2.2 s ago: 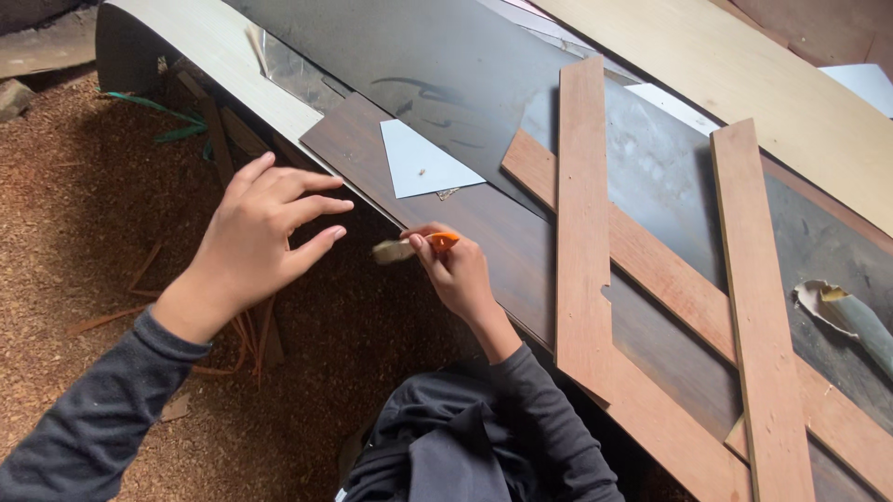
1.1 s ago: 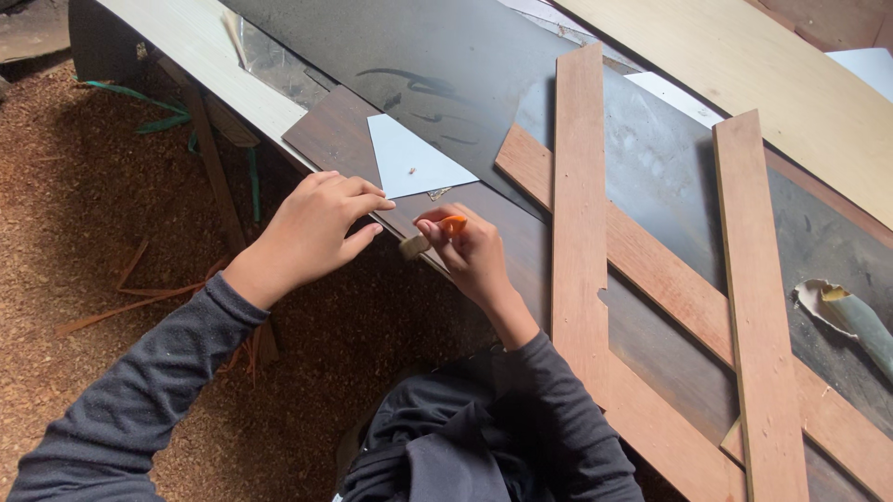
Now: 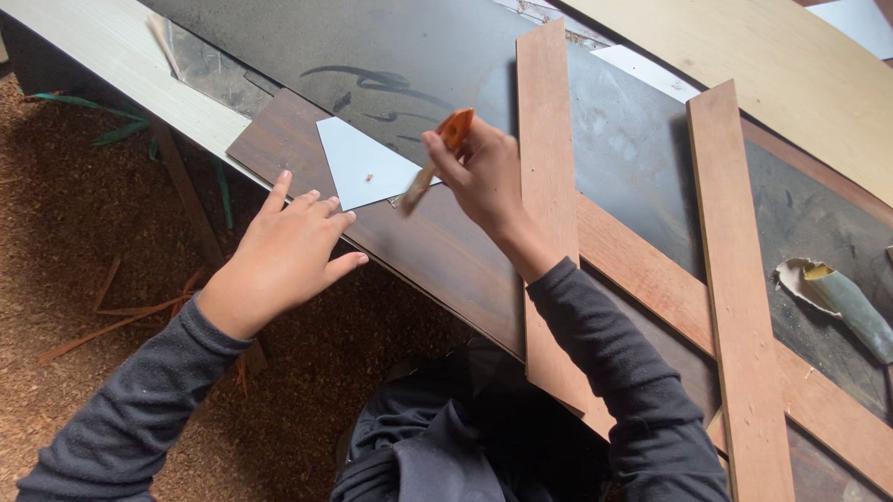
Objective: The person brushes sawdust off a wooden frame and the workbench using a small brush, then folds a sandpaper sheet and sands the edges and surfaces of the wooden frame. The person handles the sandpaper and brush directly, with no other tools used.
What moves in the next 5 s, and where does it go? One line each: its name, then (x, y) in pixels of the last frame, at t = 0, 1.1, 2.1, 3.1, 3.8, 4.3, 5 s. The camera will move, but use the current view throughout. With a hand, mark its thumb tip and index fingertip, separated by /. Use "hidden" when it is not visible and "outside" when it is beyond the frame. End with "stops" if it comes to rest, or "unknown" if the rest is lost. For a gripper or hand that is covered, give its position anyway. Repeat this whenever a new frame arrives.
small paintbrush with orange-tipped handle: (434, 163) (495, 183) (511, 119) (529, 160) (521, 96) (505, 99) (527, 120)
left hand: (362, 260)/(345, 215) (454, 292)/(454, 244) (558, 345)/(561, 272) (561, 318)/(558, 287) (567, 322)/(561, 289) (567, 322)/(560, 288) (561, 318)/(555, 283)
right hand: (427, 139)/(441, 146) (489, 162)/(494, 167) (501, 121)/(507, 104) (516, 154)/(520, 153) (511, 91)/(506, 93) (497, 95)/(495, 100) (514, 111)/(514, 113)

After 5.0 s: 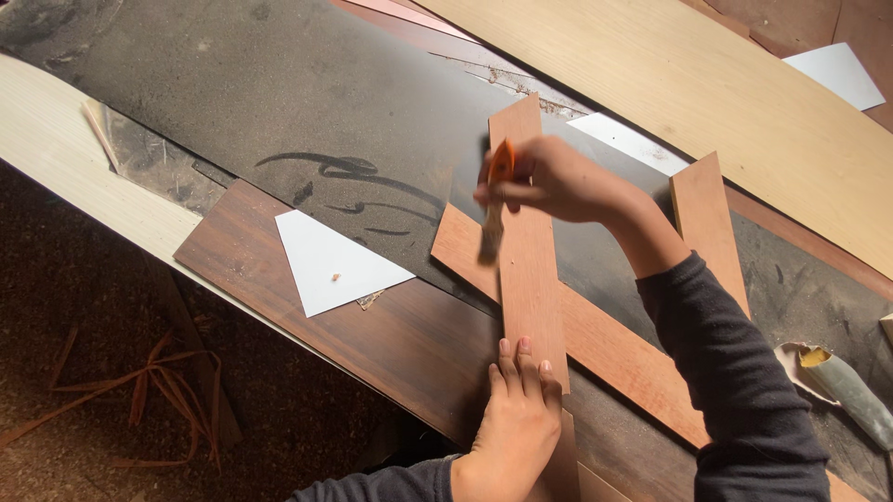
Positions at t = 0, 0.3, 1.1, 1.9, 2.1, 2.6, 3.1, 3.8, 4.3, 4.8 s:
small paintbrush with orange-tipped handle: (495, 204) (502, 251) (517, 228) (570, 257) (548, 273) (565, 285) (587, 313) (639, 431) outside outside
left hand: (546, 401)/(539, 360) (545, 400)/(538, 360) (546, 400)/(539, 361) (532, 405)/(529, 362) (526, 434)/(525, 365) (524, 440)/(523, 368) (521, 448)/(523, 369) (577, 486)/(589, 403) outside/(677, 464) outside
right hand: (480, 197)/(482, 194) (487, 246)/(494, 247) (511, 223)/(507, 215) (571, 237)/(565, 242) (545, 251)/(545, 252) (561, 270)/(560, 267) (582, 314)/(583, 301) (628, 452)/(628, 428) outside outside

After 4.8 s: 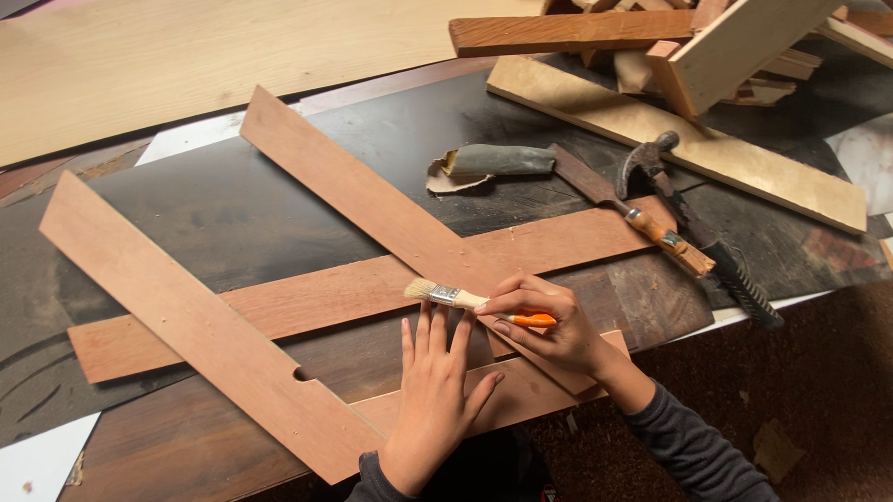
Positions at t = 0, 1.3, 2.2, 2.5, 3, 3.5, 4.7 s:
small paintbrush with orange-tipped handle: (481, 304) (622, 226) (587, 202) stops
gray sandpaper sheet with yellow backing: (500, 160) (500, 160) (500, 160) (500, 160) (500, 160) (500, 160) (512, 179)
worn maroon sandpaper piece with beige backing: (451, 176) (451, 176) (468, 180) (486, 190) (508, 193) (505, 153) (546, 202)
left hand: (499, 373)/(464, 306) (521, 302)/(515, 244) (513, 225)/(491, 185) (514, 237)/(501, 197) (503, 217)/(509, 198) (490, 188)/(489, 153) (470, 195)/(468, 179)
right hand: (495, 326)/(484, 309) (611, 258)/(610, 236) (539, 218)/(534, 197) (513, 208)/(502, 180) (516, 211)/(511, 194) (515, 169)/(510, 171) (546, 192)/(559, 156)

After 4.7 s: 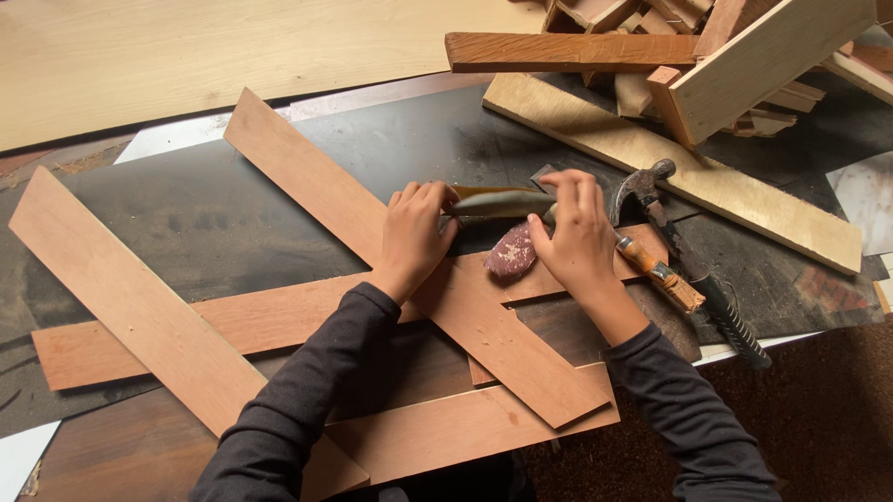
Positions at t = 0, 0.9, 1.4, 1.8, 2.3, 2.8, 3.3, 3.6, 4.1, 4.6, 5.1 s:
gray sandpaper sheet with yellow backing: (498, 202) (508, 261) (478, 275) (478, 293) (479, 266) (485, 288) (488, 281) (480, 278) (475, 271) (474, 283) (495, 262)
left hand: (454, 218)/(453, 202) (450, 295)/(446, 286) (439, 274)/(443, 273) (430, 281)/(446, 283) (420, 278)/(423, 269) (426, 296)/(430, 293) (424, 289)/(416, 282) (416, 275)/(416, 270) (406, 275)/(400, 261) (403, 282)/(401, 278) (430, 276)/(413, 269)
right hand: (531, 219)/(545, 183) (518, 293)/(530, 302) (506, 262)/(514, 240) (499, 271)/(497, 256) (523, 289)/(524, 268) (528, 305)/(530, 307) (546, 269)/(548, 250) (535, 258)/(525, 242) (537, 282)/(539, 244) (550, 293)/(552, 299) (558, 277)/(554, 262)

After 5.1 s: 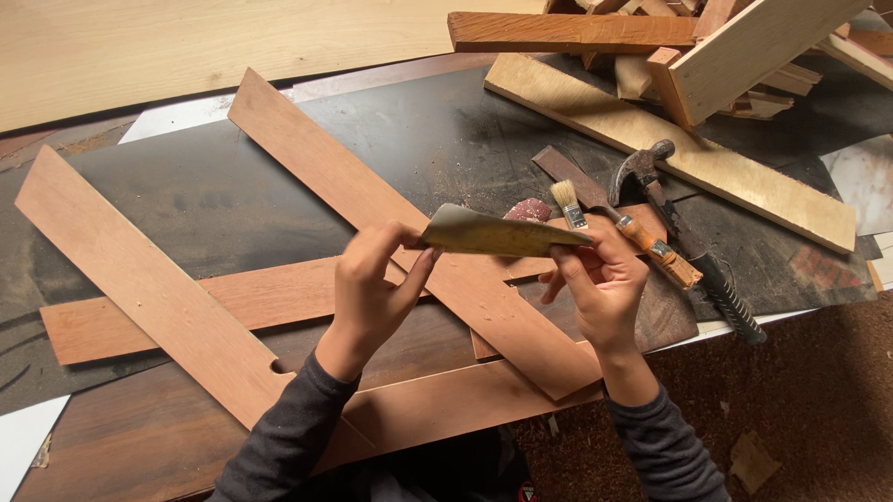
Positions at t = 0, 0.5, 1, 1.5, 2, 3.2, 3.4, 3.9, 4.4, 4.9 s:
gray sandpaper sheet with yellow backing: (500, 233) (495, 246) (495, 236) (499, 248) (513, 258) (477, 271) (478, 285) (465, 289) (451, 267) (451, 269)
left hand: (435, 246)/(419, 239) (439, 248)/(436, 247) (448, 263)/(443, 263) (447, 277)/(441, 281) (461, 289)/(455, 301) (479, 324)/(473, 337) (479, 319)/(471, 335) (440, 277)/(444, 257) (455, 299)/(461, 291) (395, 293)/(408, 284)
right hand: (560, 249)/(556, 235) (555, 237)/(551, 228) (559, 240)/(560, 231) (564, 254)/(564, 235) (561, 260)/(560, 215) (479, 240)/(476, 212) (483, 259)/(473, 240) (479, 330)/(465, 314) (453, 308)/(460, 246) (501, 251)/(484, 239)

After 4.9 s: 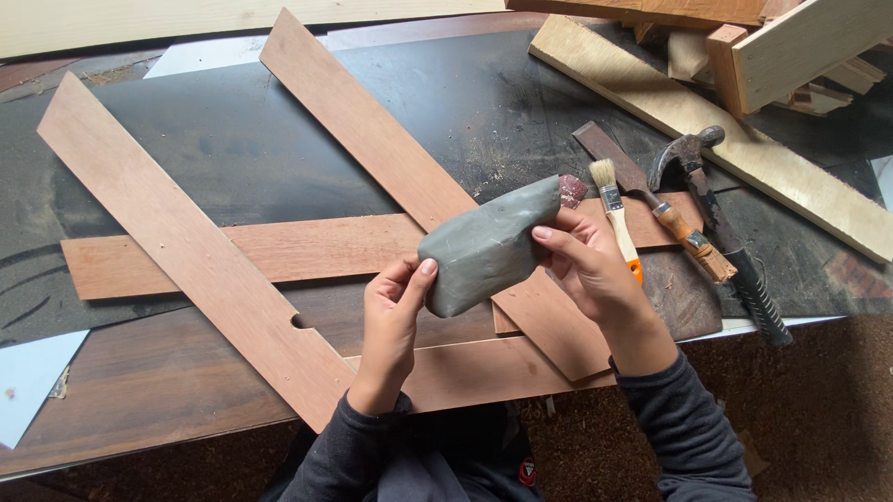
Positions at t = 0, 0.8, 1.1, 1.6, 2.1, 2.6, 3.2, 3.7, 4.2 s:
gray sandpaper sheet with yellow backing: (488, 247) (468, 259) (464, 258) (457, 270) (442, 277) (417, 282) (362, 292) (289, 299) (243, 290)
left hand: (428, 266)/(442, 258) (422, 268)/(430, 269) (421, 272)/(425, 277) (411, 275)/(391, 253) (416, 285)/(435, 262) (404, 297)/(386, 277) (343, 306)/(338, 292) (272, 313)/(247, 293) (232, 316)/(198, 290)
right hand: (544, 232)/(527, 218) (505, 238)/(493, 234) (499, 232)/(487, 231) (471, 268)/(459, 260) (437, 293)/(438, 259) (423, 292)/(422, 263) (372, 299)/(367, 274) (291, 307)/(287, 275) (240, 291)/(248, 264)

